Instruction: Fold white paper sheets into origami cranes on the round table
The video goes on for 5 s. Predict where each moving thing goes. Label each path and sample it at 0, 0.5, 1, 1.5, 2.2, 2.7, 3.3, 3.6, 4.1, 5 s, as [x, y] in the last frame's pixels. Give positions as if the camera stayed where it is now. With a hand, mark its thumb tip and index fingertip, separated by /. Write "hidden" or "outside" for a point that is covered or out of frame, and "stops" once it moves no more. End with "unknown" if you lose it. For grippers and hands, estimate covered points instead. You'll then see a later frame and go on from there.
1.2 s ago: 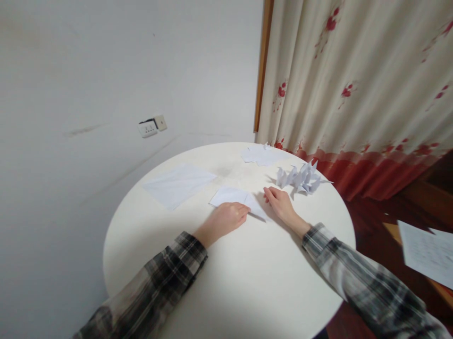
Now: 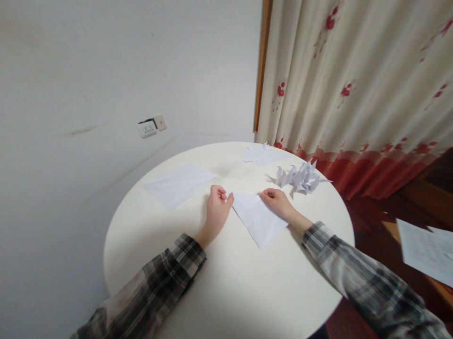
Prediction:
white folded paper sheet: [260, 216] [255, 221] [254, 209] [250, 208] [243, 208] [243, 209] [243, 209] [243, 209] [244, 206] [248, 218]
left hand: [232, 195]/[227, 193] [241, 209]/[242, 203] [239, 210]/[249, 205] [245, 215]/[247, 200] [238, 210]/[242, 200] [238, 210]/[245, 201] [238, 210]/[245, 201] [238, 210]/[245, 201] [242, 210]/[245, 201] [242, 213]/[248, 206]
right hand: [260, 195]/[261, 200] [258, 202]/[258, 203] [263, 202]/[264, 187] [262, 204]/[256, 199] [254, 221]/[246, 219] [252, 219]/[246, 224] [251, 220]/[245, 224] [251, 221]/[245, 224] [251, 221]/[243, 223] [254, 210]/[257, 203]

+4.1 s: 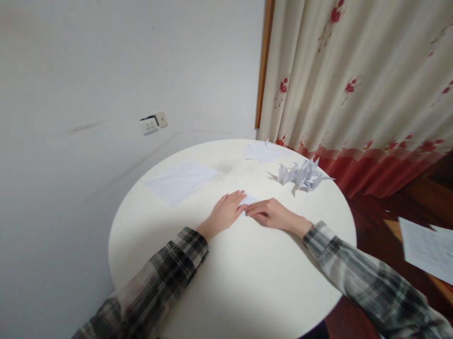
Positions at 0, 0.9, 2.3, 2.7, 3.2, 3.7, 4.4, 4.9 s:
white folded paper sheet: [246, 202] [250, 214] stops
left hand: [245, 206]/[247, 197] [245, 209]/[251, 202] [243, 208]/[253, 204] [242, 210]/[256, 207] [243, 209]/[251, 203] [251, 214]/[253, 202] [252, 216]/[253, 201] unknown
right hand: [253, 217]/[245, 219] [256, 207]/[260, 199] [272, 231]/[258, 208] [272, 231]/[258, 208] [272, 232]/[257, 208] [257, 203]/[261, 204] [250, 207]/[263, 201] [255, 209]/[263, 203]

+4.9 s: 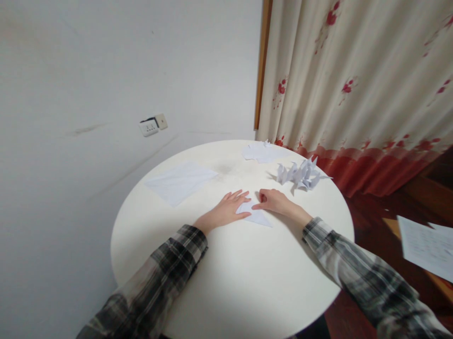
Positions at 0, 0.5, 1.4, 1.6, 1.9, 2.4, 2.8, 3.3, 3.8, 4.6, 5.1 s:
white folded paper sheet: [251, 213] [251, 211] [249, 212] [250, 212] [253, 214] [255, 217] [256, 215] [256, 211] [254, 209] [242, 191] [248, 193]
right hand: [253, 208]/[261, 203] [260, 217]/[261, 206] [266, 226]/[263, 210] [258, 210]/[264, 209] [254, 201]/[263, 204] [253, 199]/[262, 200] [256, 187]/[262, 195] [265, 178]/[265, 192] [267, 176]/[266, 191] [249, 194]/[248, 181] [245, 197]/[244, 191]

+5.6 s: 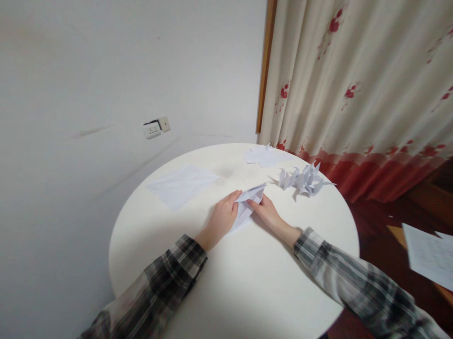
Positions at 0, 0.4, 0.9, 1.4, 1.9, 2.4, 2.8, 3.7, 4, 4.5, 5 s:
white folded paper sheet: [246, 204] [245, 206] [244, 206] [244, 205] [244, 207] [244, 207] [243, 202] [243, 212] [242, 211] [244, 211] [247, 221]
left hand: [234, 203]/[243, 192] [235, 201]/[243, 192] [235, 199]/[239, 198] [236, 199]/[239, 198] [234, 197]/[238, 195] [234, 198]/[239, 197] [230, 195]/[233, 191] [227, 191]/[233, 194] [231, 202]/[234, 192] [237, 202]/[234, 191] [243, 209]/[241, 197]
right hand: [248, 201]/[247, 194] [249, 203]/[248, 196] [256, 202]/[251, 194] [258, 203]/[252, 193] [258, 202]/[253, 191] [259, 202]/[254, 192] [257, 197]/[254, 192] [260, 193]/[254, 194] [257, 201]/[255, 193] [258, 204]/[254, 192] [252, 198]/[253, 196]

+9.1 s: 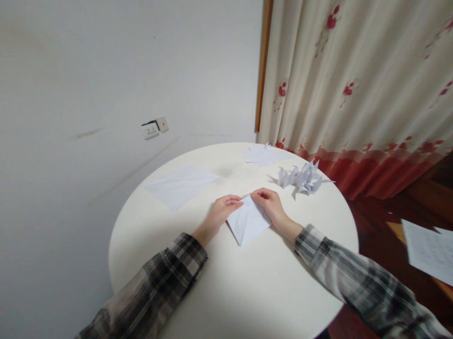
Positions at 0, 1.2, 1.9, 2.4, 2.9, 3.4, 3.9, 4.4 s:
white folded paper sheet: [247, 219] [247, 220] [243, 210] [243, 208] [242, 204] [243, 198] [240, 198] [245, 206]
left hand: [244, 204]/[242, 202] [245, 204]/[242, 202] [239, 198]/[236, 197] [236, 195]/[235, 195] [233, 194]/[231, 191] [237, 197]/[234, 194] [243, 200]/[243, 191] [247, 206]/[246, 198]

